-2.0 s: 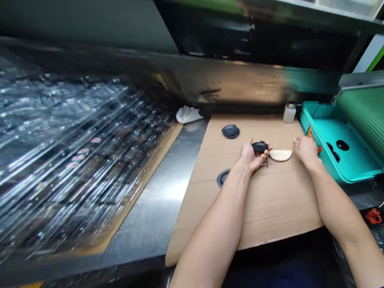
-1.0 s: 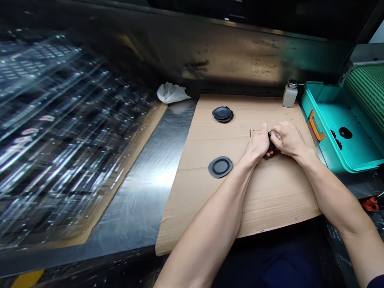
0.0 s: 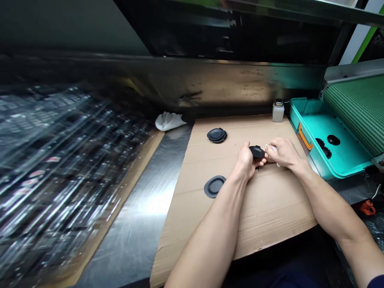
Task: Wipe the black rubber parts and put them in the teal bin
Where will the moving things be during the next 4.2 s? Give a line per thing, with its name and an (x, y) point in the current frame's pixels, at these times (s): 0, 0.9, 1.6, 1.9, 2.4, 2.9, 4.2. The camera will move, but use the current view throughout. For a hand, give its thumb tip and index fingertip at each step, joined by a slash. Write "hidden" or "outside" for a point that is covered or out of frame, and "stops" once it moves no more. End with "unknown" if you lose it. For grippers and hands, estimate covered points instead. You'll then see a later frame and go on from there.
black oval rubber part: (257, 152) (262, 154) (264, 154) (255, 148) (260, 148) (255, 145) (250, 139)
small white wiping cloth: (272, 150) (265, 147) (273, 139) (276, 136) (266, 143) (258, 148) hidden
left hand: (250, 140)/(264, 147) (257, 139)/(268, 149) (257, 139)/(268, 151) (247, 141)/(262, 143) (253, 135)/(266, 139) (249, 135)/(264, 136) (264, 139)/(244, 127)
right hand: (269, 146)/(269, 151) (266, 146)/(266, 150) (269, 148)/(269, 152) (273, 136)/(271, 137) (261, 141)/(259, 143) (260, 149)/(257, 151) (285, 139)/(281, 140)

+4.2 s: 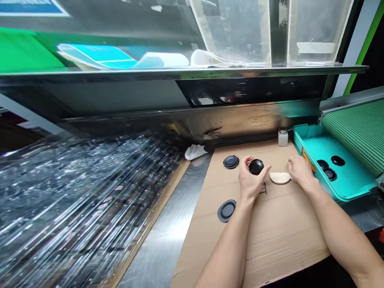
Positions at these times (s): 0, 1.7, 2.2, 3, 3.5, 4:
stack of black rubber parts: (231, 162) (231, 162) (239, 171) (302, 249) outside (268, 286)
orange air blow gun: (382, 236) (382, 236) (382, 236) outside outside outside
right hand: (289, 163)/(286, 164) (271, 175)/(273, 169) (279, 192)/(280, 184) (372, 233)/(368, 227) outside outside

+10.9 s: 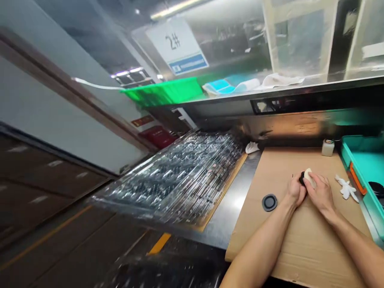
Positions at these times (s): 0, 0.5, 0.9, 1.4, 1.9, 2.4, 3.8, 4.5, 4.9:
black oval rubber part: (303, 178) (297, 180) (303, 180) (305, 177) (307, 181) (303, 182) (307, 186) (309, 190) (312, 194)
cream half-round sponge: (308, 175) (302, 177) (317, 170) (306, 188) (312, 174) (306, 179) hidden hidden hidden
small white wiping cloth: (346, 189) (346, 189) (346, 189) (346, 189) (346, 189) (346, 189) (310, 179) (312, 181) (313, 182)
left hand: (302, 172)/(306, 172) (300, 171)/(306, 169) (298, 171)/(305, 170) (302, 171)/(310, 172) (301, 173)/(309, 173) (302, 173)/(309, 173) (303, 171)/(312, 185) (308, 173)/(315, 192) (310, 175)/(314, 195)
right hand: (307, 180)/(308, 173) (303, 181)/(301, 174) (314, 176)/(316, 165) (309, 182)/(305, 181) (312, 177)/(313, 173) (310, 179)/(312, 176) (310, 180)/(310, 182) (312, 184)/(314, 189) (313, 185)/(314, 190)

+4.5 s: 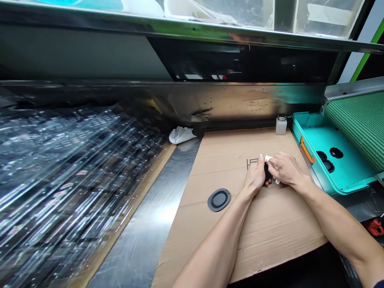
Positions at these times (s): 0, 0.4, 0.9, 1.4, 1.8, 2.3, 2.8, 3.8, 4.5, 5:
black oval rubber part: (267, 170) (268, 174) (257, 165) (263, 169) (261, 167) (260, 164) (260, 162) (258, 165) (266, 166) (256, 162)
small white wiping cloth: (269, 161) (271, 161) (273, 158) (270, 160) (270, 159) (269, 158) (265, 178) (271, 157) (269, 158) (287, 161)
left hand: (264, 153)/(273, 171) (266, 155)/(273, 174) (249, 154)/(265, 161) (256, 155)/(268, 164) (255, 154)/(267, 161) (254, 152)/(264, 159) (254, 154)/(267, 155) (248, 158)/(264, 160) (264, 157)/(271, 168) (245, 152)/(261, 154)
right hand: (270, 163)/(272, 168) (270, 164)/(272, 169) (272, 156)/(270, 155) (272, 162)/(271, 164) (272, 160)/(271, 163) (266, 167)/(264, 169) (262, 169)/(259, 171) (271, 157)/(268, 155) (273, 156)/(267, 157) (287, 153)/(285, 153)

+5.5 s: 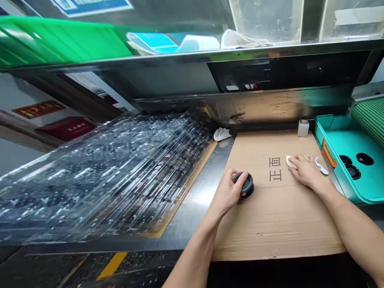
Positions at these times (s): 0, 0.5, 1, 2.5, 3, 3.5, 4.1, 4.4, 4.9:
black oval rubber part: (245, 182) (247, 188) (245, 188) hidden (238, 187) stops
black oval rubber part: hidden hidden hidden outside (280, 167) (281, 157) (279, 161) (281, 162) (281, 157)
cream half-round sponge: (290, 162) (290, 162) (290, 162) hidden (297, 152) (268, 160) (279, 150) (286, 147) (280, 162)
left hand: (252, 171)/(247, 175) (252, 186)/(247, 180) (254, 195)/(252, 180) outside (282, 154)/(280, 155) (275, 150)/(284, 151) (277, 152)/(284, 152) (275, 153)/(284, 153) (279, 151)/(286, 154)

